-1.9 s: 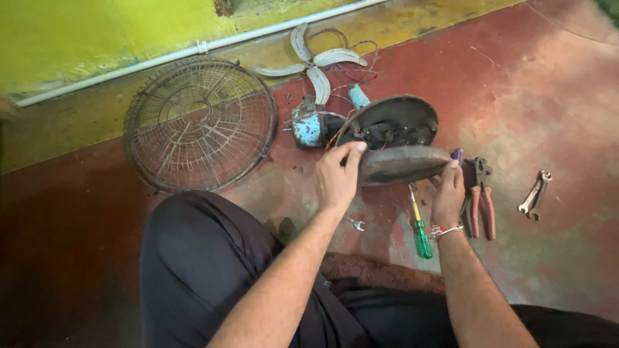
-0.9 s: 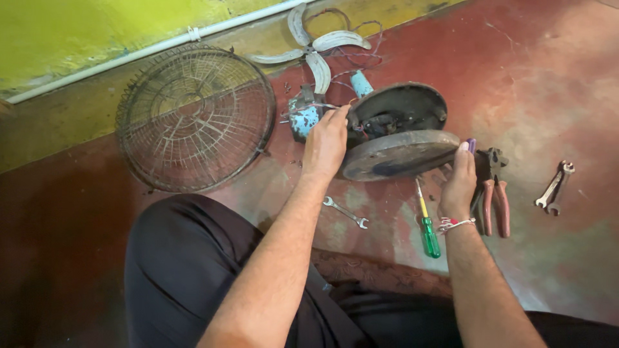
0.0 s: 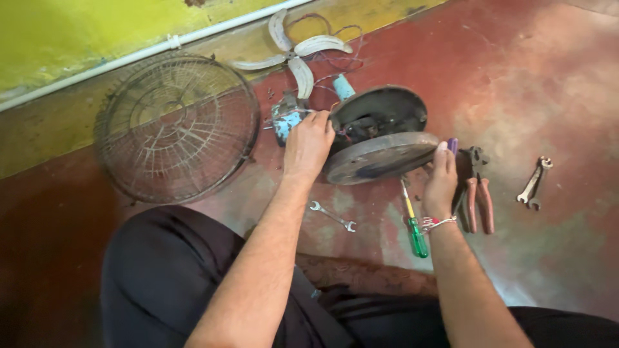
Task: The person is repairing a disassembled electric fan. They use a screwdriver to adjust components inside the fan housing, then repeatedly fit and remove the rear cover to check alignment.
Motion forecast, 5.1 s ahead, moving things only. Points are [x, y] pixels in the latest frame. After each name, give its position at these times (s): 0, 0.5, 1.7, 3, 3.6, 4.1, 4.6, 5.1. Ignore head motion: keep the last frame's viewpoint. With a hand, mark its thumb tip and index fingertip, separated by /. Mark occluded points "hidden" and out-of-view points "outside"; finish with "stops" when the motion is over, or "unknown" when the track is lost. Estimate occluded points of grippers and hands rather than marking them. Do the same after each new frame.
round rusty metal cover plate: [382, 159] [383, 157] [379, 143] [383, 131] [382, 134] [371, 136] [377, 131] [378, 132]
left hand: [329, 122]/[326, 118] [328, 123]/[324, 117] [343, 147]/[327, 120] [344, 137]/[330, 131] [352, 134]/[347, 135] [348, 142]/[317, 129] [344, 152]/[323, 141] [340, 152]/[326, 140]
right hand: [445, 147]/[431, 142] [446, 145]/[431, 143] [434, 132]/[432, 138] [420, 128]/[432, 125] [423, 126]/[435, 121] [409, 125]/[434, 121] [413, 132]/[431, 120] [418, 132]/[432, 121]

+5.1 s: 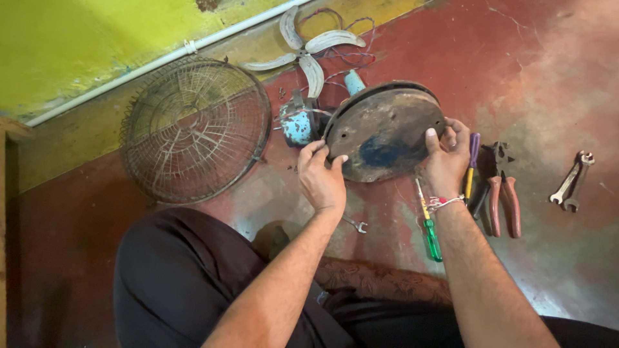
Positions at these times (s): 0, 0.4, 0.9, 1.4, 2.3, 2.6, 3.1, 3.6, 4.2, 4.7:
round fan base housing with blue stem: [382, 124] [382, 127] [384, 126] [382, 130] [375, 125] [376, 122] [381, 123] [373, 135] [379, 133] [380, 132]
left hand: [344, 159]/[328, 147] [341, 156]/[327, 145] [345, 155]/[333, 148] [336, 150]/[327, 143] [335, 135]/[318, 130] [331, 127]/[315, 125] [336, 124]/[320, 123] [333, 139]/[315, 134] [337, 136]/[322, 122] [342, 135]/[327, 121]
right hand: [430, 134]/[445, 121] [429, 132]/[445, 119] [420, 139]/[442, 122] [419, 141]/[443, 125] [412, 134]/[431, 124] [415, 130]/[428, 123] [420, 132]/[428, 127] [407, 146]/[417, 138] [411, 146]/[418, 137] [413, 146]/[422, 137]

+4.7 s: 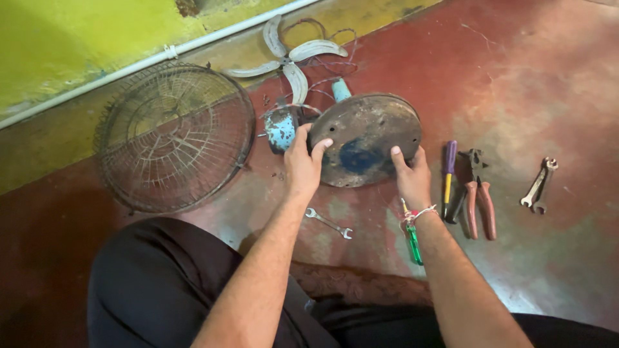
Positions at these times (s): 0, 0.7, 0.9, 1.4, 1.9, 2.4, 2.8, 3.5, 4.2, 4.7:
left hand: [328, 140]/[314, 125] [330, 143]/[312, 125] [333, 152]/[312, 124] [328, 144]/[320, 125] [328, 145]/[320, 124] [326, 137]/[321, 126] [328, 136]/[320, 125] stops

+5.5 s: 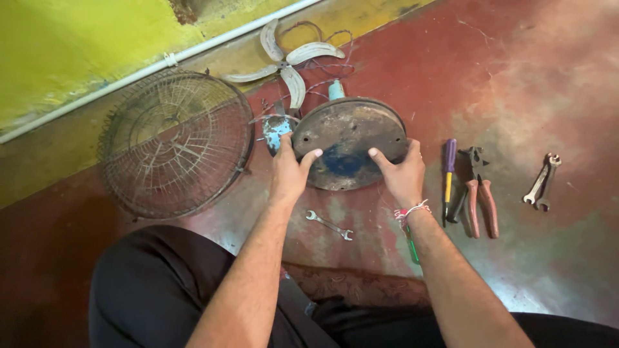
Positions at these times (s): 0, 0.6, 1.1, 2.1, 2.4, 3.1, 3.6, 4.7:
round rusty metal cover plate: [349, 146] [346, 146] [347, 145] [356, 134] [357, 133] [361, 130] [363, 132] [353, 134]
round fan base housing with blue stem: [349, 140] [346, 141] [347, 141] [356, 132] [357, 131] [360, 130] [362, 129] [353, 131]
left hand: [319, 151]/[295, 134] [314, 154]/[288, 141] [316, 153]/[290, 139] [319, 133]/[296, 125] [319, 132]/[296, 125] [324, 126]/[299, 121] [310, 121]/[303, 109] [293, 126]/[297, 117]
right hand: [373, 151]/[399, 142] [385, 140]/[398, 134] [378, 146]/[398, 129] [392, 131]/[415, 119] [394, 129]/[415, 118] [402, 126]/[419, 120] [406, 131]/[415, 129] [391, 132]/[412, 124]

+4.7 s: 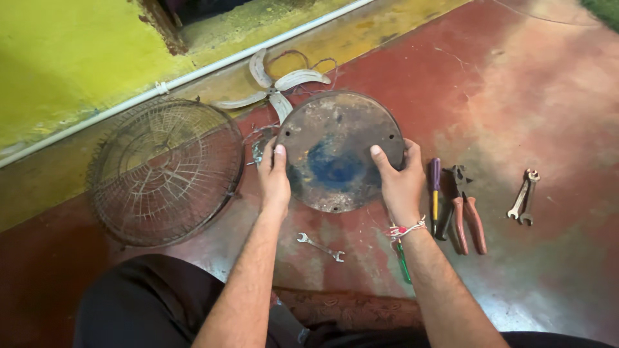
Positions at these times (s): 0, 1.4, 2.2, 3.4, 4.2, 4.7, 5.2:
round rusty metal cover plate: [339, 152] [344, 161] [327, 175] [359, 177] [355, 171] [347, 168] [348, 167]
round fan base housing with blue stem: [339, 149] [344, 157] [335, 158] [349, 166] [346, 161] [339, 160] [339, 160]
left hand: [280, 146]/[284, 137] [293, 158]/[285, 144] [276, 182]/[261, 164] [305, 173]/[310, 175] [313, 193]/[295, 187] [310, 197]/[297, 199] [312, 190]/[277, 163]
right hand: [376, 149]/[395, 141] [380, 166]/[397, 156] [371, 178]/[389, 171] [417, 157]/[413, 165] [392, 174]/[412, 150] [380, 164]/[399, 137] [383, 163]/[399, 152]

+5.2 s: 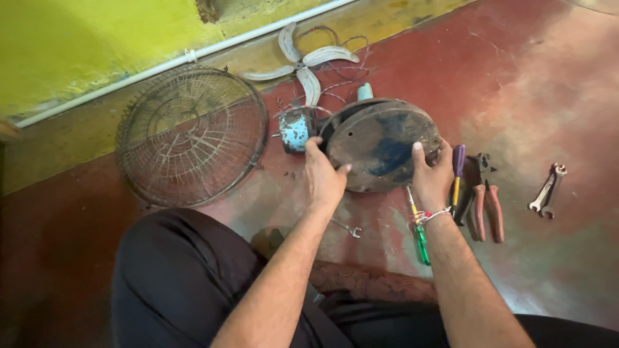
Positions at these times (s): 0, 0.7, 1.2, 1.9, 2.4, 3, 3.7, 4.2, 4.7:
round rusty metal cover plate: [383, 148] [385, 146] [384, 149] [397, 146] [395, 145] [398, 144] [395, 145] [396, 147] [390, 146]
round fan base housing with blue stem: [375, 140] [384, 142] [384, 140] [394, 141] [392, 140] [395, 139] [393, 141] [394, 143] [387, 142]
left hand: [347, 167]/[316, 138] [343, 153]/[325, 138] [343, 150]/[325, 151] [352, 149]/[339, 140] [351, 149]/[336, 136] [354, 147]/[341, 132] [358, 175]/[334, 130] [354, 180]/[333, 131] [353, 176]/[323, 132]
right hand: [417, 146]/[433, 137] [420, 149]/[438, 139] [418, 150]/[439, 146] [435, 146]/[447, 148] [431, 147]/[446, 142] [433, 147]/[441, 138] [419, 158]/[438, 154] [416, 166]/[443, 155] [413, 166]/[441, 155]

